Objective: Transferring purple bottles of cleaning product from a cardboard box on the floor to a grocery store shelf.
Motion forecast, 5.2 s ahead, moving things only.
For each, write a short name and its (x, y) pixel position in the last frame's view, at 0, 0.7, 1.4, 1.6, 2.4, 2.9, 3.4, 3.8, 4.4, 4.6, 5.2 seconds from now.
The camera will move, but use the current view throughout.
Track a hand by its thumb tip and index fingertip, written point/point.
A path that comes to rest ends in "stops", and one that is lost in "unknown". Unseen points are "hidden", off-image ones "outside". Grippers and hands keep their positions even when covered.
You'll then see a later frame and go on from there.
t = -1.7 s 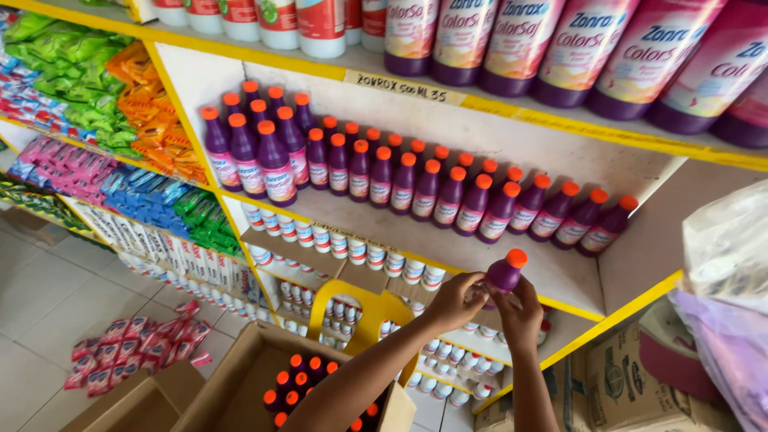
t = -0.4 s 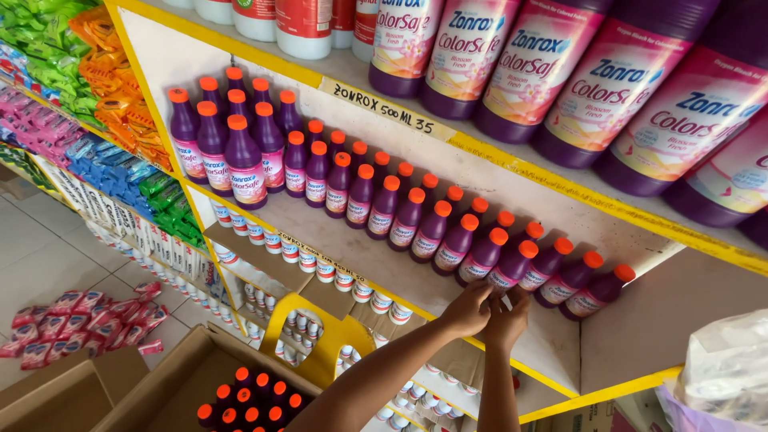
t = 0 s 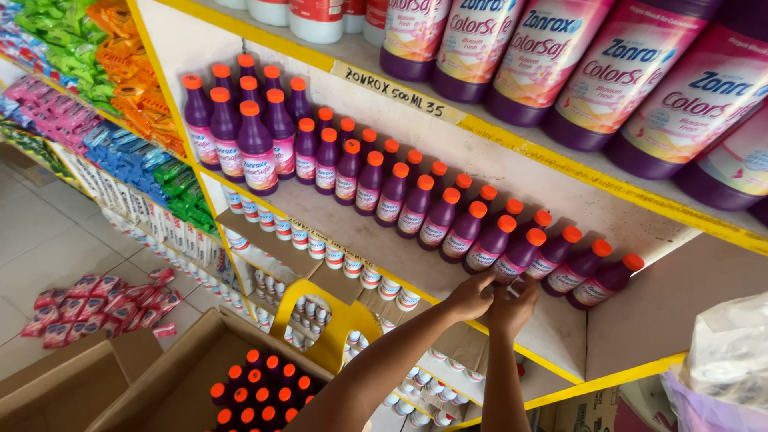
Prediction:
purple bottle with orange cap: hidden outside outside outside outside (217, 420) (280, 404) (454, 352) (555, 296) (560, 282) (554, 289)
left hand: (491, 297)/(499, 272) (231, 410)/(236, 404) outside outside outside/(191, 424) (229, 380)/(227, 383) (293, 372)/(294, 352) (433, 374)/(428, 343) (531, 320)/(534, 294) (541, 317)/(542, 294) (524, 330)/(520, 304)
right hand: (503, 285)/(528, 275) (497, 336)/(504, 331) outside outside outside/(219, 429) outside/(238, 400) (272, 422)/(287, 392) (433, 369)/(467, 348) (536, 318)/(564, 305) (540, 309)/(563, 294) (520, 327)/(548, 310)

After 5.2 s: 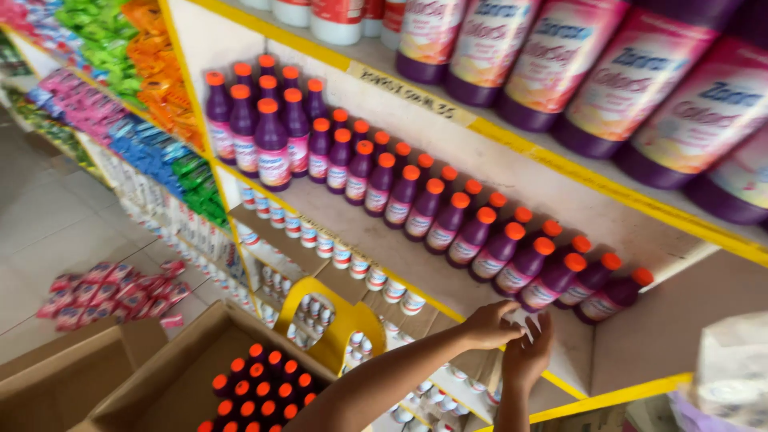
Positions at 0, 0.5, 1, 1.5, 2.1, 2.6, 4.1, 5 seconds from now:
purple bottle with orange cap: outside outside outside outside outside (242, 404) (572, 323) (584, 299)
left hand: (520, 332)/(518, 306) (314, 368)/(318, 367) outside outside outside (244, 385)/(243, 365) (552, 353)/(552, 325) (566, 342)/(571, 309)
right hand: (516, 328)/(545, 313) (354, 386)/(360, 367) outside outside outside (234, 427)/(251, 399) (552, 346)/(590, 333) (561, 332)/(590, 318)

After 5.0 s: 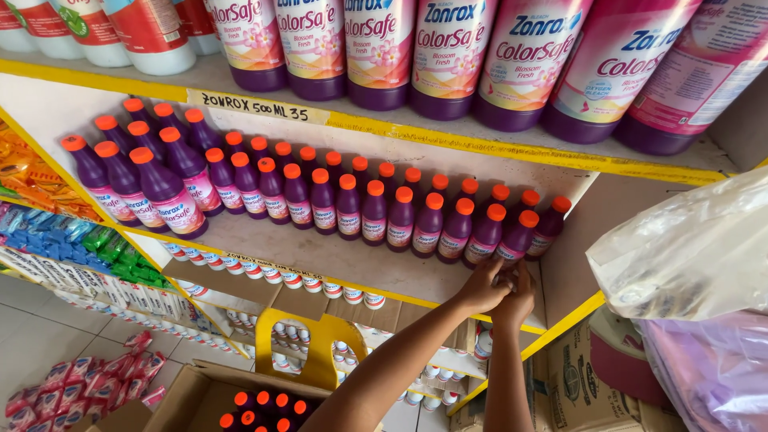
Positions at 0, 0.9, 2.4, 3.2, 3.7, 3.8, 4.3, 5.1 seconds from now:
purple bottle with orange cap: (516, 241) hidden hidden (533, 245) stops
purple bottle with orange cap: outside outside outside (289, 427) (509, 328) (541, 316) (556, 280) (563, 257)
left hand: (510, 286)/(507, 254) outside outside (307, 405)/(307, 406) (487, 363)/(478, 330) (516, 351)/(510, 320) (545, 320)/(535, 291) (557, 305)/(541, 272)
right hand: (503, 279)/(522, 258) outside/(323, 425) outside outside/(297, 422) (491, 347)/(519, 330) (514, 335)/(545, 320) (540, 302)/(553, 289) (542, 300)/(551, 282)

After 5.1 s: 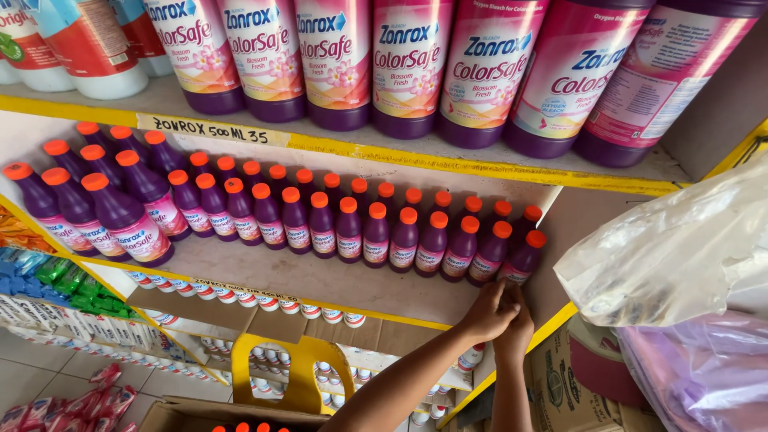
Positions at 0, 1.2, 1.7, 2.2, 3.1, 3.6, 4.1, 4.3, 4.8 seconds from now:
purple bottle with orange cap: (522, 260) hidden hidden hidden hidden hidden hidden (506, 264) (506, 264)
purple bottle with orange cap: outside outside outside outside outside (204, 430) (187, 388) (173, 315) (182, 242)
left hand: (517, 307)/(502, 275) outside outside outside outside (194, 411)/(203, 409) (187, 374)/(195, 360) (177, 323)/(181, 307) (196, 266)/(194, 252)
right hand: (503, 303)/(512, 284) outside outside outside outside outside/(262, 403) (243, 405)/(256, 376) (216, 330)/(230, 299) (214, 260)/(231, 234)

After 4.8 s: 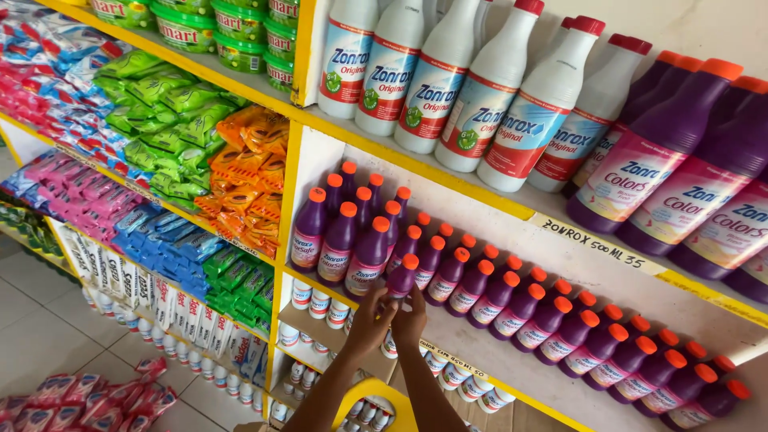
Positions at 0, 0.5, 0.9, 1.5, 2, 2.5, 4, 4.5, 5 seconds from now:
purple bottle with orange cap: (401, 280) (401, 261) (405, 258) (409, 267) stops
purple bottle with orange cap: hidden hidden hidden hidden outside outside outside (434, 375) (434, 291)
left hand: (395, 304)/(388, 288) (394, 299)/(388, 283) (398, 298)/(393, 279) (376, 334)/(370, 315) outside outside outside (424, 382)/(413, 365) (420, 314)/(417, 295)
right hand: (392, 299)/(414, 279) (395, 292)/(408, 281) (396, 296)/(408, 278) (395, 336)/(402, 311) outside outside outside (414, 397)/(426, 372) (424, 311)/(438, 295)

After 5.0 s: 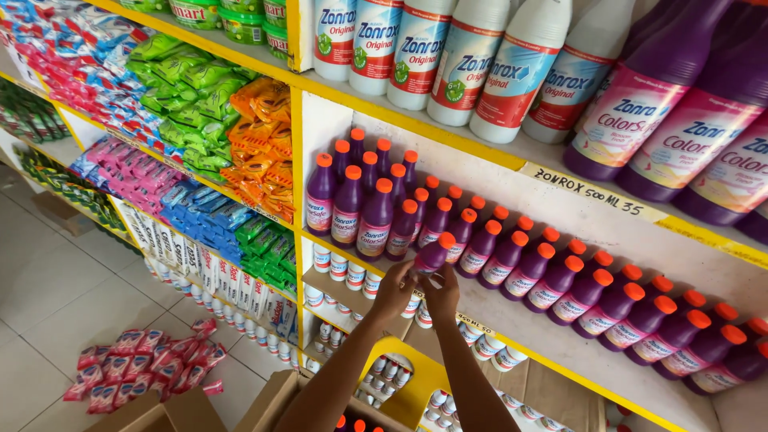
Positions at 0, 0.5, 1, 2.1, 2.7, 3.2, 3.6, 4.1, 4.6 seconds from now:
purple bottle with orange cap: (432, 256) (426, 242) stops
purple bottle with orange cap: outside outside outside outside outside outside outside (469, 370) (461, 274)
left hand: (417, 278)/(414, 259) (412, 274)/(409, 249) (419, 278)/(413, 252) outside outside outside outside (439, 361)/(434, 346) (443, 276)/(445, 274)
right hand: (421, 275)/(436, 260) (421, 264)/(435, 252) (423, 262)/(437, 253) outside outside outside outside (442, 369)/(458, 342) (447, 279)/(468, 259)

